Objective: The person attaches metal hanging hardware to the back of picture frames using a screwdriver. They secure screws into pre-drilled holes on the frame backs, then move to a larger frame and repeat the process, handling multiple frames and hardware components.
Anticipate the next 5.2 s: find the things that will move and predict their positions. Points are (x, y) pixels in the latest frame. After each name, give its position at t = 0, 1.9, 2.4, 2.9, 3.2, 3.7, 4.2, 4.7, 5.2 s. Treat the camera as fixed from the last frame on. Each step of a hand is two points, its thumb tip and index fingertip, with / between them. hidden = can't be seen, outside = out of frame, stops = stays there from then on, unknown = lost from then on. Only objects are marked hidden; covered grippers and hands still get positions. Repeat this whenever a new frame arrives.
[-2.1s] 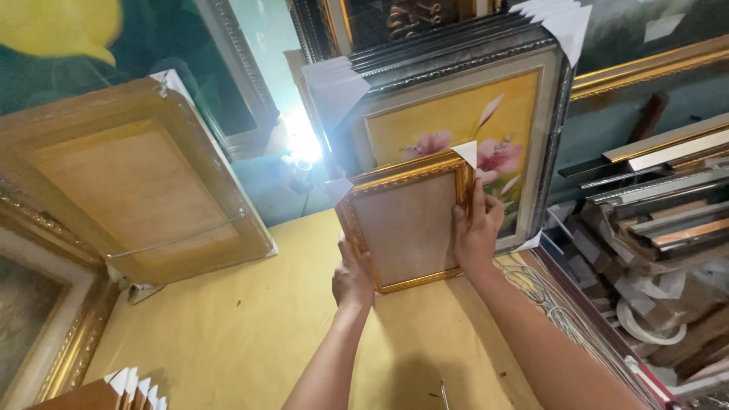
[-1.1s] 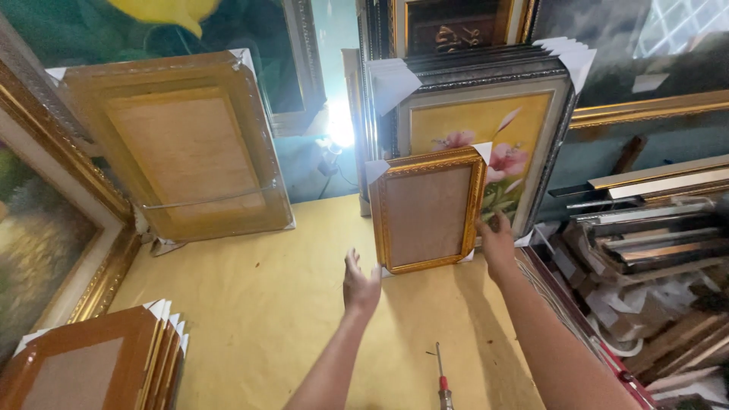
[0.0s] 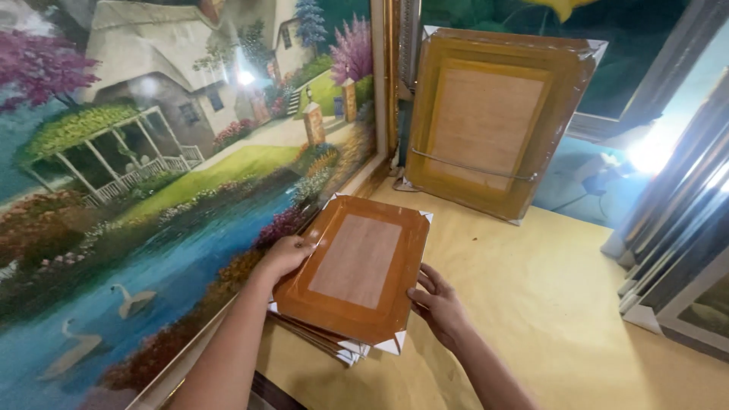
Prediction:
small gold picture frame with brown taped back: (355, 264) hidden (324, 261) stops
large yellow-backed picture frame with hanging cord: (487, 125) (465, 120) (497, 134) (617, 188) (604, 239) (533, 291) (535, 314) (507, 330) (507, 332)
right hand: (409, 290)/(413, 263) (499, 42)/(527, 38) (573, 7)/(615, 42) outside outside (671, 369)/(637, 386) (691, 381)/(675, 397) (610, 366)/(606, 395) (595, 396)/(623, 379)

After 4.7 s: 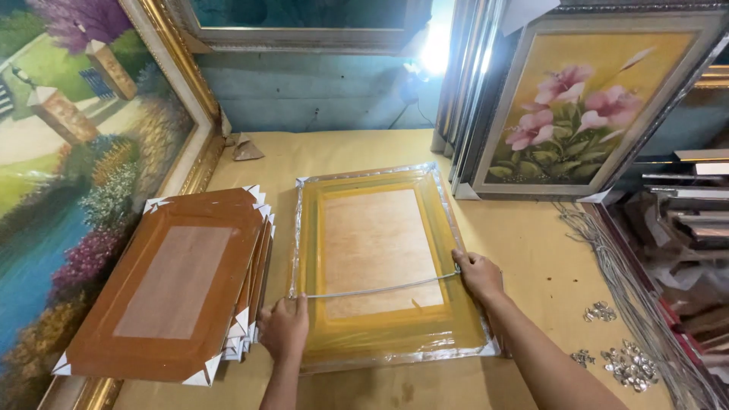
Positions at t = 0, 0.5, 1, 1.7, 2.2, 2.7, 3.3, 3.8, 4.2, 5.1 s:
screwdriver with red collar: hidden (505, 303) (508, 291) (514, 271) (498, 270) (493, 267) (491, 265) stops
left hand: (300, 295)/(289, 302) (335, 299)/(325, 297) (337, 304)/(328, 295) (459, 304)/(458, 277) stops
right hand: (456, 249)/(460, 271) (452, 277)/(466, 253) (477, 282)/(486, 264) (524, 281)/(539, 280) (513, 268)/(522, 266) (503, 263)/(514, 262) (499, 259)/(511, 258) (495, 260)/(508, 259) stops

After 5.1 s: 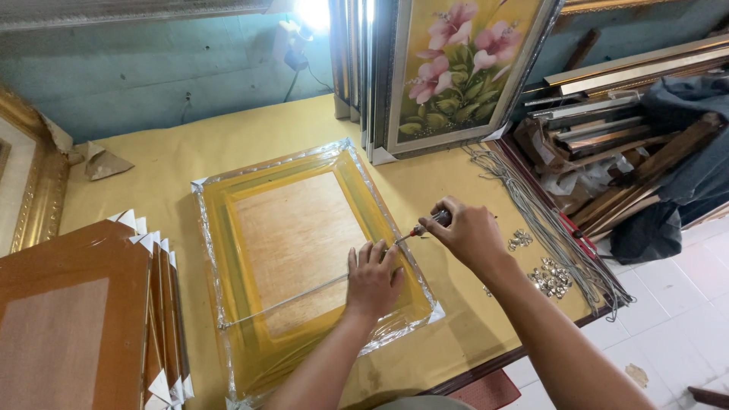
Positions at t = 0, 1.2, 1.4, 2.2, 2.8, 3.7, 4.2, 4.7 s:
right hand: (423, 224)/(435, 217) (418, 200)/(443, 208) (424, 222)/(420, 204) (415, 216)/(419, 202) (404, 197)/(427, 185) (395, 208)/(416, 187) (425, 224)/(412, 223) (406, 208)/(412, 206)

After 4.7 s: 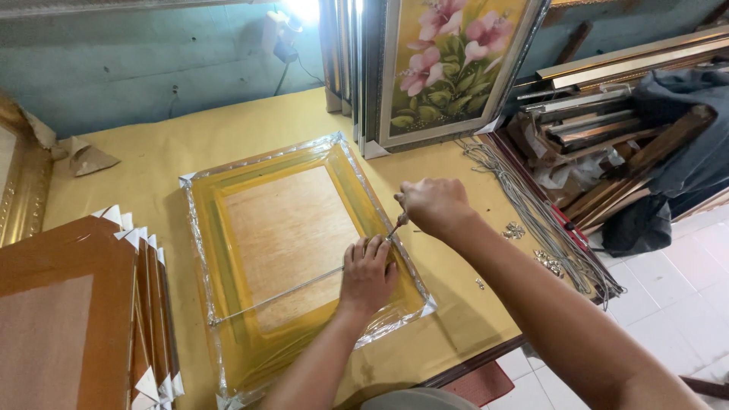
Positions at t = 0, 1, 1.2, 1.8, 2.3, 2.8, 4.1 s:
right hand: (397, 200)/(404, 199) (413, 216)/(407, 183) (431, 209)/(401, 208) (411, 216)/(411, 191) (393, 213)/(408, 171) (424, 211)/(406, 212) (411, 196)/(413, 191)

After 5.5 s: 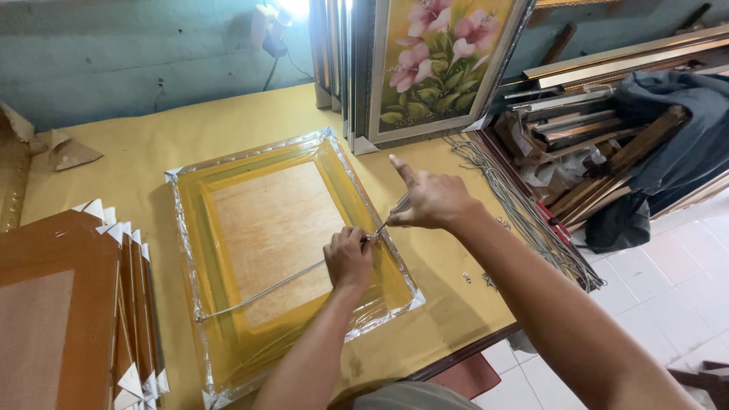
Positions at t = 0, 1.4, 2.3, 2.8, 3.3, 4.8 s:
screwdriver with red collar: (394, 212) (391, 210) (397, 209) (399, 216) (428, 237) (410, 217)
right hand: (384, 223)/(391, 160) (419, 198)/(381, 181) (395, 226)/(386, 168) (414, 214)/(408, 218) (431, 265)/(438, 259) (388, 239)/(389, 230)

